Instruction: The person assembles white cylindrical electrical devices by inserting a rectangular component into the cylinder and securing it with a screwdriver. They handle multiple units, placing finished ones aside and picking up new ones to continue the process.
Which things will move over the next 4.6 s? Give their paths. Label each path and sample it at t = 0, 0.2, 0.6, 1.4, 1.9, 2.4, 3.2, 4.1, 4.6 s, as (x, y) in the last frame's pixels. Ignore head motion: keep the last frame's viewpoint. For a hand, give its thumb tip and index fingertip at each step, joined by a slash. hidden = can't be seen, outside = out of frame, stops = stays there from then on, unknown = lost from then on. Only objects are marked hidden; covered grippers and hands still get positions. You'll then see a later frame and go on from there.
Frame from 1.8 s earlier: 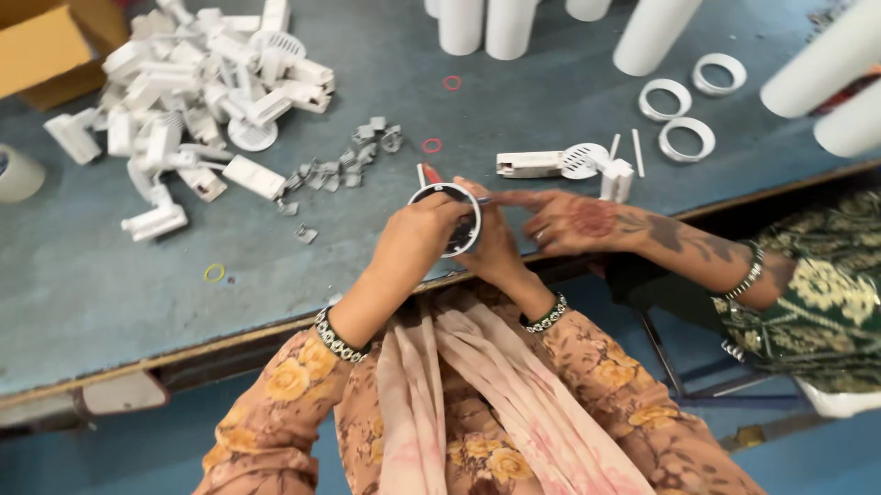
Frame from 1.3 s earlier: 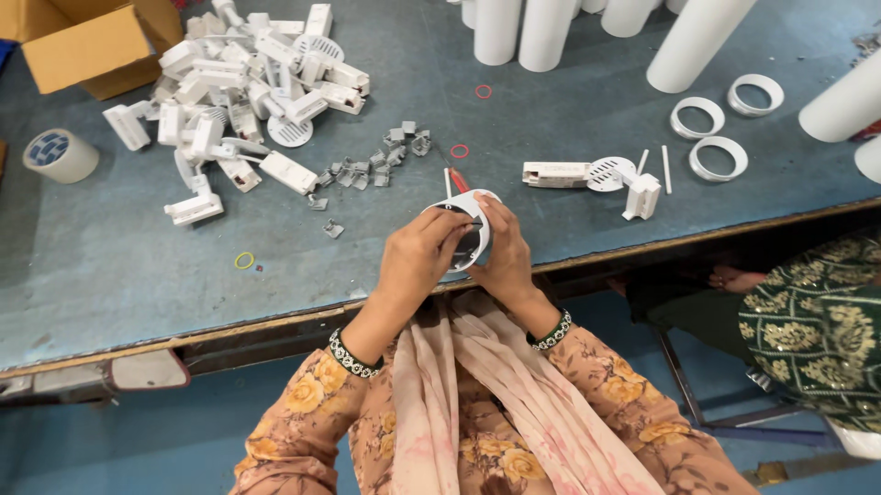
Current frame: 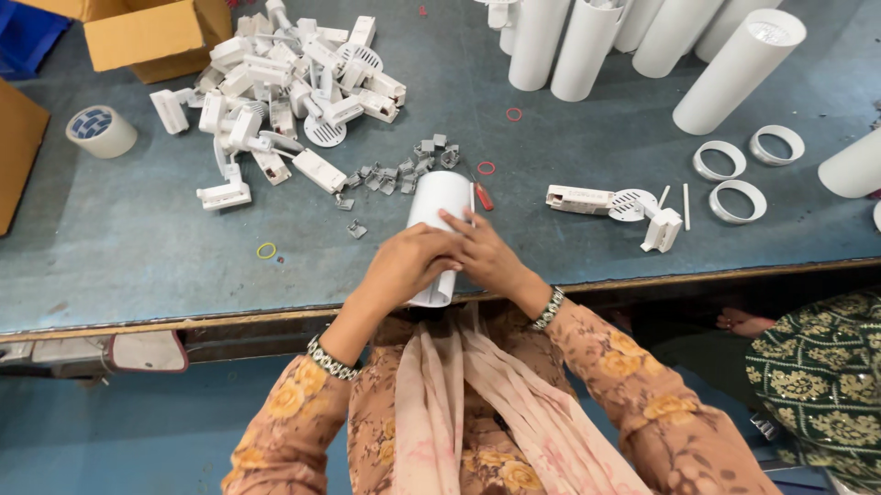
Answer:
white cylindrical housing: (438, 234) (407, 248) (423, 232) stops
white rectangular driver with vented disc and mount: (603, 202) (603, 202) (603, 202) (600, 193) (551, 221) (528, 214) (524, 209) (530, 213) (530, 216)
red-handled screwdriver: (480, 191) (480, 191) (480, 191) (480, 191) (480, 191) (480, 191) (555, 148) (502, 188) (502, 190)
left hand: (455, 265)/(453, 254) (452, 257)/(447, 249) (482, 235)/(482, 218) (479, 234)/(472, 236) (483, 234)/(480, 232) (480, 233)/(474, 231) (478, 230)/(474, 226) (479, 231)/(468, 221) (476, 225)/(467, 218)
right hand: (452, 261)/(441, 241) (446, 259)/(432, 240) (495, 243)/(491, 232) (564, 199)/(575, 172) (521, 241)/(519, 209) (502, 195)/(503, 191) (563, 153)/(569, 141) (501, 189)/(506, 170) (498, 194)/(502, 174)

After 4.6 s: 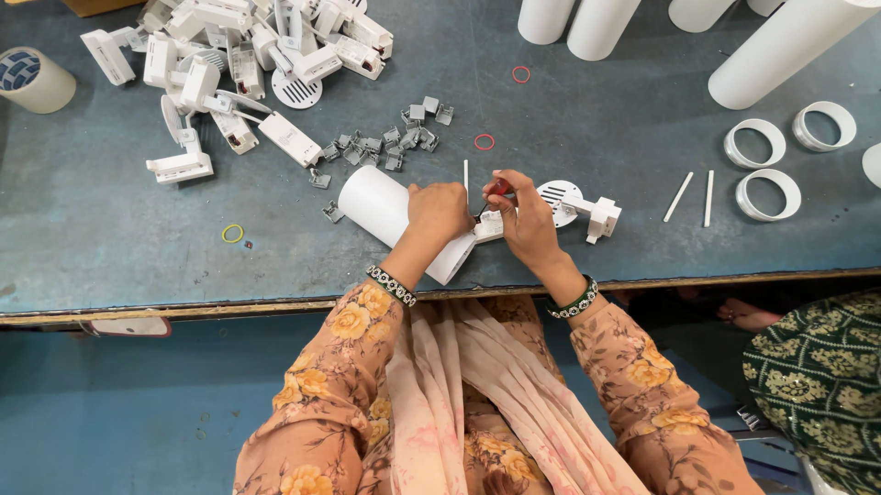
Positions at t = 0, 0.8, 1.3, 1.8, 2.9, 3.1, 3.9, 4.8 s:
white rectangular driver with vented disc and mount: (527, 214) (525, 215) (522, 217) (521, 218) (520, 215) (518, 214) (510, 208) (523, 213)
red-handled screwdriver: (496, 193) (493, 192) (485, 200) (504, 200) (497, 209) (492, 212) (492, 228) (530, 103)
left hand: (465, 217)/(456, 207) (465, 217)/(455, 205) (462, 219)/(456, 208) (464, 215)/(458, 210) (461, 218)/(460, 210) (467, 219)/(465, 214) (467, 222)/(469, 216) (424, 283)/(457, 224)
right hand: (491, 194)/(497, 172) (488, 196)/(494, 172) (480, 205)/(483, 183) (507, 198)/(516, 177) (494, 207)/(499, 193) (487, 207)/(493, 195) (490, 209)/(495, 202) (520, 235)/(517, 178)

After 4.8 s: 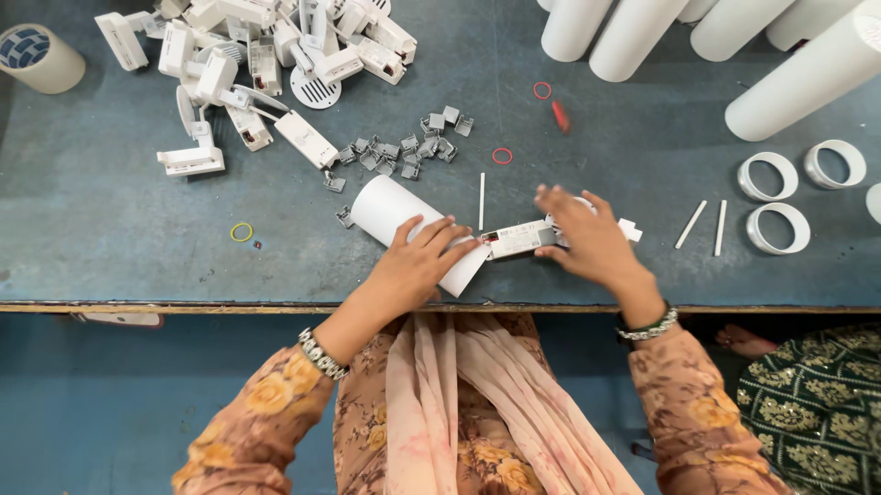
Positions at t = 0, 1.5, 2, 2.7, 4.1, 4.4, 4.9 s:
white cylindrical housing: (417, 235) (441, 242) stops
white rectangular driver with vented disc and mount: (545, 234) (553, 250) (567, 261) (571, 254) (558, 225) stops
red-handled screwdriver: (559, 113) (559, 113) (559, 113) (545, 126) (562, 208) (554, 215) (548, 218)
left hand: (438, 296)/(477, 240) (429, 260)/(430, 228) (379, 194)/(374, 173) (499, 248)/(500, 241) (502, 253)/(498, 246) stops
right hand: (537, 253)/(538, 197) (546, 264)/(549, 224) (537, 272)/(540, 236) (538, 152)/(551, 121) (578, 202)/(591, 182) (570, 214)/(583, 194) (562, 222)/(573, 202)

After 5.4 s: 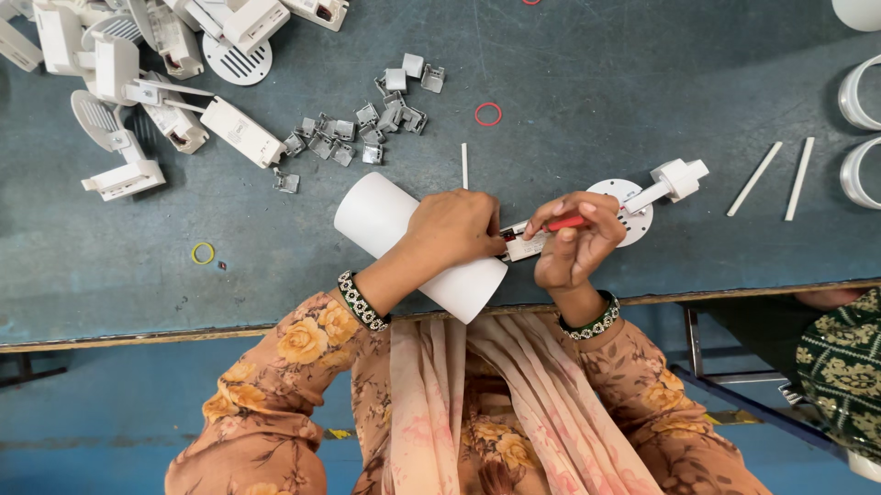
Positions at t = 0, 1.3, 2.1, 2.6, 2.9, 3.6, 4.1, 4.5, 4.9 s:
white cylindrical housing: (420, 247) (415, 246) (427, 268) (427, 268) (427, 268) (409, 267) (418, 254) stops
white rectangular driver with vented disc and mount: (564, 231) (563, 234) (574, 264) (574, 264) (574, 264) (568, 266) (571, 260) (584, 245) (574, 238)
red-handled screwdriver: (552, 226) (583, 188) hidden hidden hidden (525, 148) stops
small gray plastic cap: hidden hidden (481, 164) (515, 176) (513, 182) (518, 221) (511, 233) (504, 242) (501, 249)
left hand: (498, 247)/(486, 238) (489, 235)/(490, 234) (469, 122)/(496, 120) (504, 178)/(520, 146) (504, 176)/(509, 141) (502, 325)/(494, 274) (464, 336)/(504, 269) stops
right hand: (568, 231)/(586, 202) (595, 195)/(620, 162) (521, 193)/(536, 168) (513, 191)/(520, 170) (515, 204)/(531, 164) (513, 235)/(516, 205) (518, 252)/(497, 225) (514, 259)/(499, 232) (511, 259)/(496, 238)

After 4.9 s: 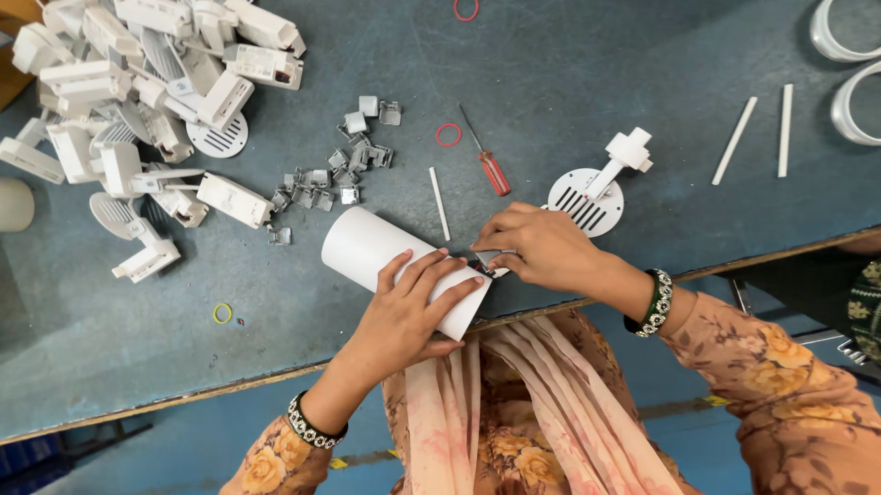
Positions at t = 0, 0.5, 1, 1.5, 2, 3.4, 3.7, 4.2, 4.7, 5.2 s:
white cylindrical housing: (405, 272) (405, 269) (407, 271) (404, 279) (402, 286) (411, 275) (416, 271) (414, 270) (411, 269) (397, 290)
white rectangular driver with vented disc and mount: (541, 237) (534, 236) (535, 238) (543, 243) (538, 270) (525, 277) (531, 283) (532, 267) (527, 270) (504, 284)
left hand: (456, 349)/(478, 280) (454, 343)/(478, 275) (454, 344)/(478, 277) (458, 352)/(476, 288) (463, 348)/(464, 316) (495, 284)/(469, 268) (486, 274)/(478, 270) (478, 274)/(474, 265) (497, 271)/(488, 257) (481, 285)/(460, 269)
right hand: (493, 265)/(476, 248) (495, 268)/(478, 254) (496, 273)/(482, 256) (498, 265)/(485, 243) (493, 280)/(482, 251) (486, 267)/(479, 240) (491, 248)/(492, 230) (500, 223)/(501, 210) (489, 241)/(486, 223) (500, 274)/(481, 254)

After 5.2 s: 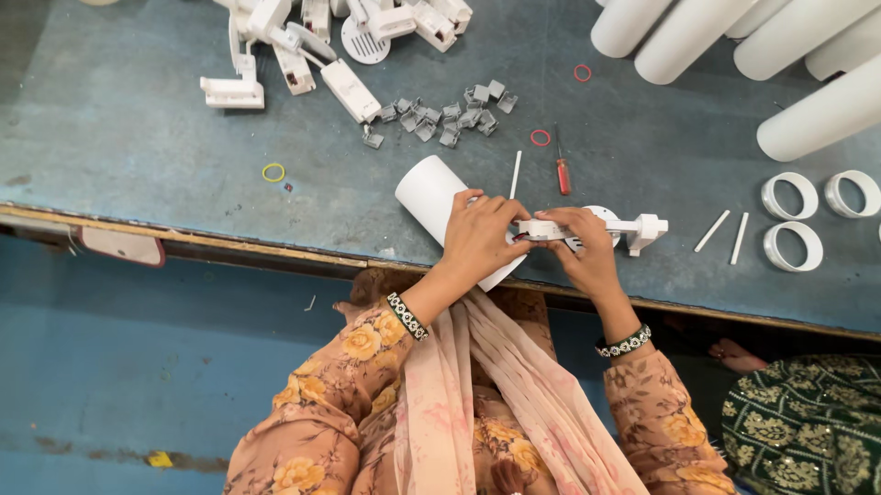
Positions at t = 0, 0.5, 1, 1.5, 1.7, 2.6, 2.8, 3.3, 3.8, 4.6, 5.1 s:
white cylindrical housing: (458, 221) (457, 215) (458, 217) (466, 220) (464, 222) (466, 223) (465, 222) (467, 221) (466, 225) (534, 328) (537, 333)
white rectangular driver with vented disc and mount: (570, 230) (565, 225) (571, 226) (580, 231) (579, 233) (580, 225) (578, 225) (578, 231) (579, 237) (639, 243) (692, 278)
left hand: (532, 241)/(523, 221) (529, 243)/(510, 226) (525, 242)/(513, 231) (511, 230)/(517, 223) (511, 230)/(516, 226) (509, 232)/(516, 228) (509, 233)/(514, 229) (523, 278)/(519, 224) (471, 273)/(527, 232) (520, 359)/(559, 248) (511, 371)/(570, 291)
right hand: (544, 243)/(544, 216) (545, 241)/(545, 213) (545, 239)/(547, 214) (535, 242)/(537, 220) (532, 235)/(536, 226) (522, 238)/(535, 214) (520, 241)/(535, 216) (565, 229)/(583, 191) (552, 256)/(573, 217) (624, 256)/(627, 225) (691, 276)/(691, 255)

